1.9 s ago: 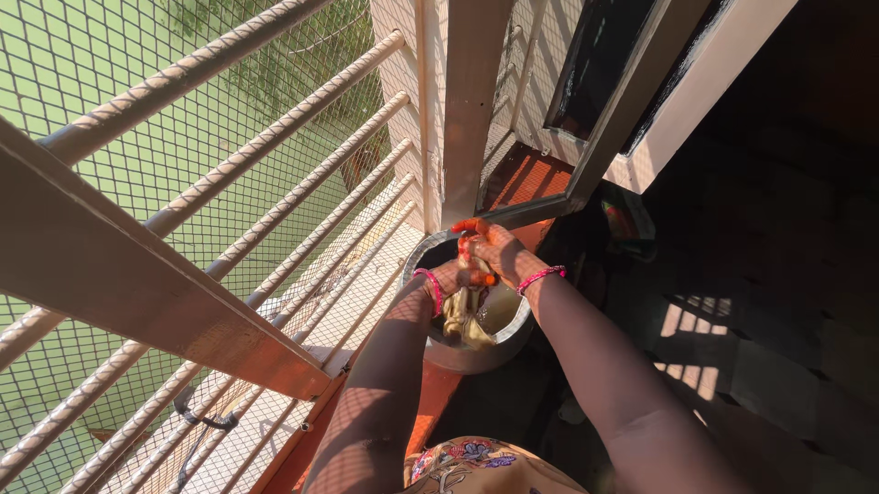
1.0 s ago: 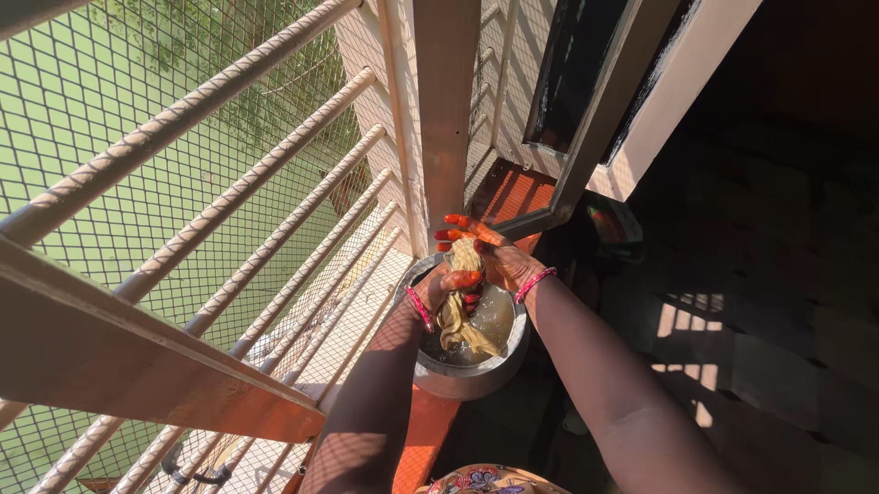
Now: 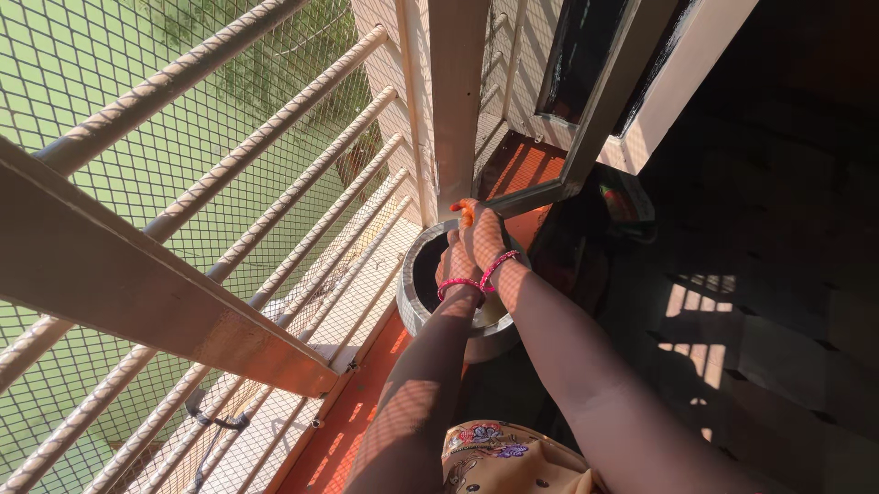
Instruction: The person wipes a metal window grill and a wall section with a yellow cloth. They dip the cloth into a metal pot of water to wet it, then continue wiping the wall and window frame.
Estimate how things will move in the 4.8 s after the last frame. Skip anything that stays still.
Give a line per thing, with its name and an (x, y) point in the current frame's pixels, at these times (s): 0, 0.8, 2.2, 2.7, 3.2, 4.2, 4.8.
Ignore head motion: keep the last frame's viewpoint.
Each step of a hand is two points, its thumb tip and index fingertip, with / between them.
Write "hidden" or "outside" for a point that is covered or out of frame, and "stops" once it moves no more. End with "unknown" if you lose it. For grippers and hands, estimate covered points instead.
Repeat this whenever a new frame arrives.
yellow cloth: (467, 224) (456, 220) (443, 217) (466, 228) (509, 298) (517, 263) (400, 257)
left hand: (491, 243)/(461, 235) (486, 223)/(466, 213) (452, 215)/(452, 204) (484, 233)/(468, 205) (500, 284)/(510, 271) (522, 270)/(523, 238) (382, 241)/(392, 242)
right hand: (461, 214)/(452, 208) (458, 220)/(451, 196) (491, 192)/(455, 207) (486, 199)/(467, 190) (446, 253)/(430, 263) (464, 248)/(454, 254) (488, 239)/(477, 236)

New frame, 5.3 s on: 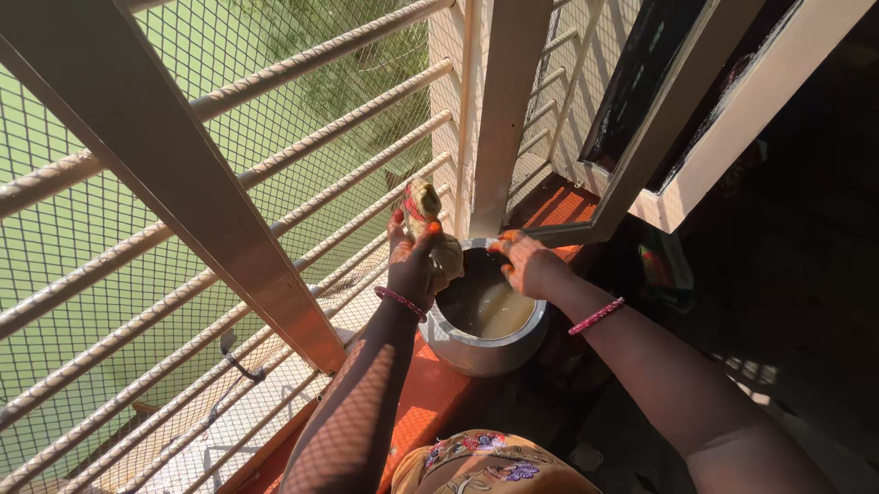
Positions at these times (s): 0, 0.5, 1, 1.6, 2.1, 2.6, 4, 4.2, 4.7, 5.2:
yellow cloth: (430, 231) (466, 228) (497, 306) outside hidden hidden outside outside hidden hidden
left hand: (431, 231)/(409, 206) (438, 216)/(425, 181) (353, 329)/(309, 310) unknown
right hand: (507, 283)/(488, 261) (505, 261)/(493, 248) (519, 244)/(494, 227) outside unknown

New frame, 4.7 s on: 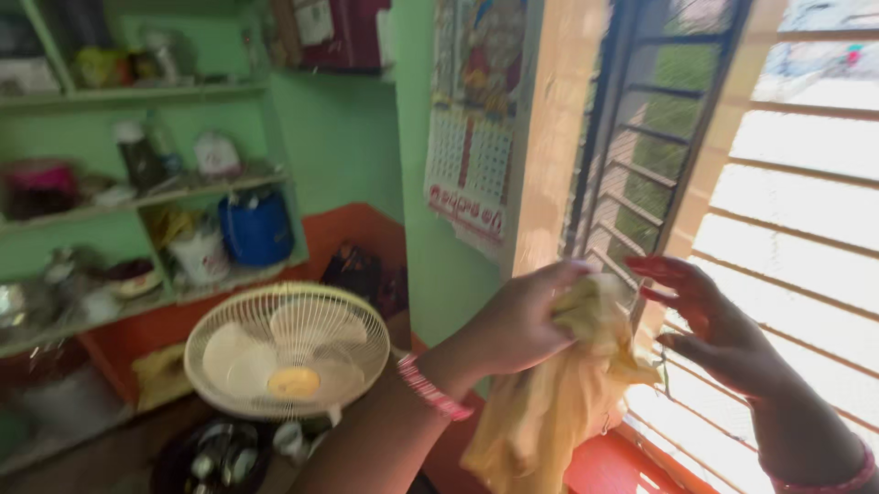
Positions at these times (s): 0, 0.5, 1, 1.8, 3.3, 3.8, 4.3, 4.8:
yellow cloth: (556, 384) (689, 280) (672, 226) outside hidden outside outside outside
wooden window shutter with dark glass pane: (618, 178) (667, 140) (676, 100) (646, 46) outside outside (610, 3) (644, 8)
left hand: (579, 327)/(591, 277) (632, 204)/(607, 172) (667, 255)/(651, 192) outside outside outside outside outside
right hand: (658, 335)/(650, 276) (748, 265)/(673, 246) (666, 196)/(634, 163) outside unknown

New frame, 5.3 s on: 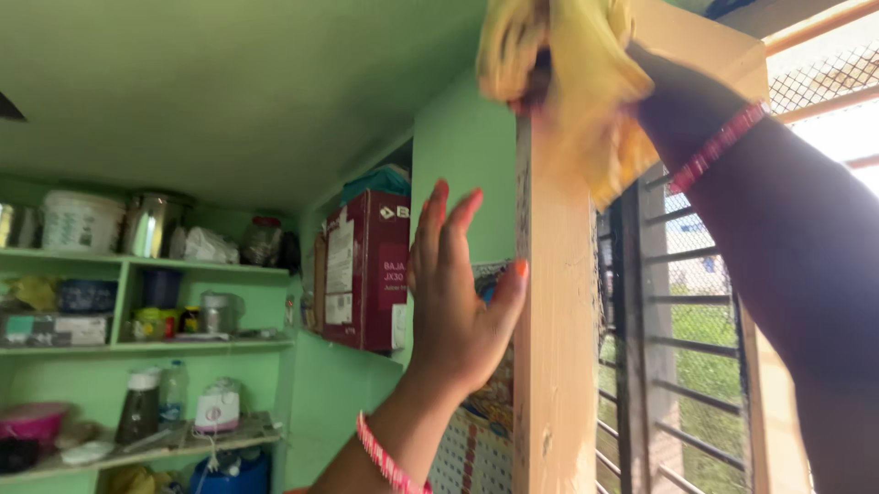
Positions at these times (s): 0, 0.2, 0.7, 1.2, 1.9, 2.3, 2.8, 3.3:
yellow cloth: (574, 82) (578, 220) (639, 456) outside outside outside outside (725, 267)
wooden window shutter with dark glass pane: (652, 343) (662, 361) (690, 377) (690, 377) (690, 377) (690, 377) (690, 377) (665, 383)
left hand: (524, 268)/(470, 195) (529, 228)/(461, 164) (532, 366)/(531, 315) outside/(652, 406) outside/(669, 367) (722, 445)/(686, 398) outside/(812, 352) (650, 261)/(605, 145)
right hand: (526, 118)/(529, 78) (537, 210)/(531, 159) (682, 467)/(610, 416) (757, 435)/(706, 392) (804, 491)/(759, 470) outside/(835, 489) outside (727, 200)/(815, 146)

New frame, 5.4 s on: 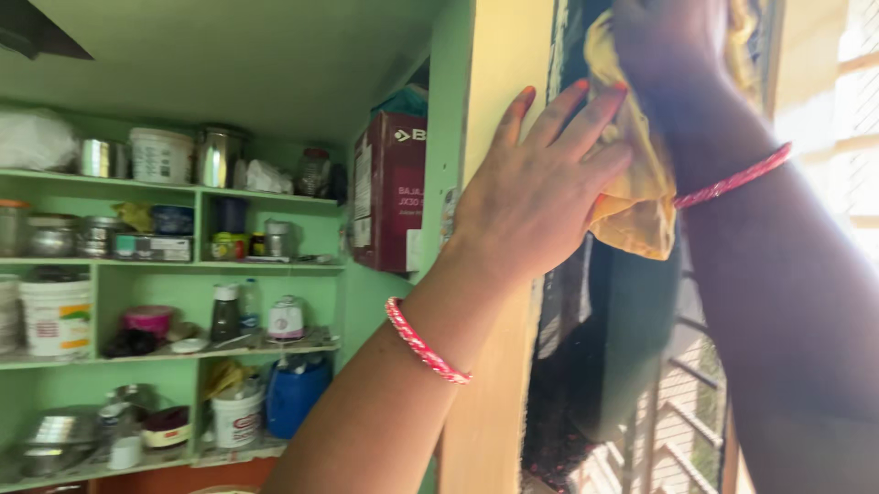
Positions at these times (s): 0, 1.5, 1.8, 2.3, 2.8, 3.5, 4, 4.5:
yellow cloth: (639, 158) (613, 170) (650, 288) (636, 136) (622, 132) (708, 175) (772, 107) (722, 33)
wooden window shutter with dark glass pane: (625, 295) (643, 319) (643, 304) (634, 296) (629, 307) (640, 306) (643, 283) (617, 268)
left hand: (595, 190)/(621, 148) (523, 200)/(513, 115) (626, 185)/(595, 92) (620, 225)/(616, 125) (615, 237)/(618, 142) (640, 231)/(641, 177) (577, 123)/(570, 34) (573, 156)/(587, 78)
right hand: outside (605, 106)/(581, 85) (578, 239)/(563, 181) (613, 14)/outside (605, 37)/outside (741, 69)/(757, 8) outside outside

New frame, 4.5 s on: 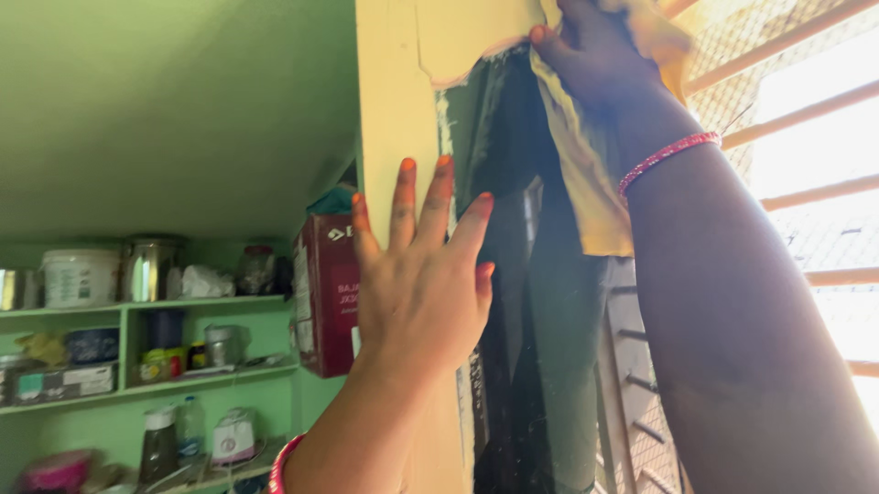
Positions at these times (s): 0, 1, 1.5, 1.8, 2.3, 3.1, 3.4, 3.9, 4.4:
yellow cloth: (597, 137) (652, 235) (618, 263) (563, 233) (536, 265) (442, 392) (470, 296) (427, 313) outside
wooden window shutter with dark glass pane: (549, 364) (578, 399) (572, 398) (563, 398) (567, 391) (557, 394) (533, 371) (528, 407) (557, 468)
left hand: (483, 269)/(482, 199) (428, 302)/(361, 237) (429, 305)/(356, 235) (413, 303)/(380, 239) (429, 302)/(406, 243) (365, 286)/(360, 233) (396, 324)/(318, 246) (367, 370)/(297, 299) outside
right hand: (530, 39)/(553, 8) (604, 145)/(611, 100) (543, 185)/(550, 128) (517, 110)/(528, 85) (469, 149)/(468, 140) (380, 293)/(359, 211) (371, 137)/(388, 118) (343, 216)/(340, 190) outside

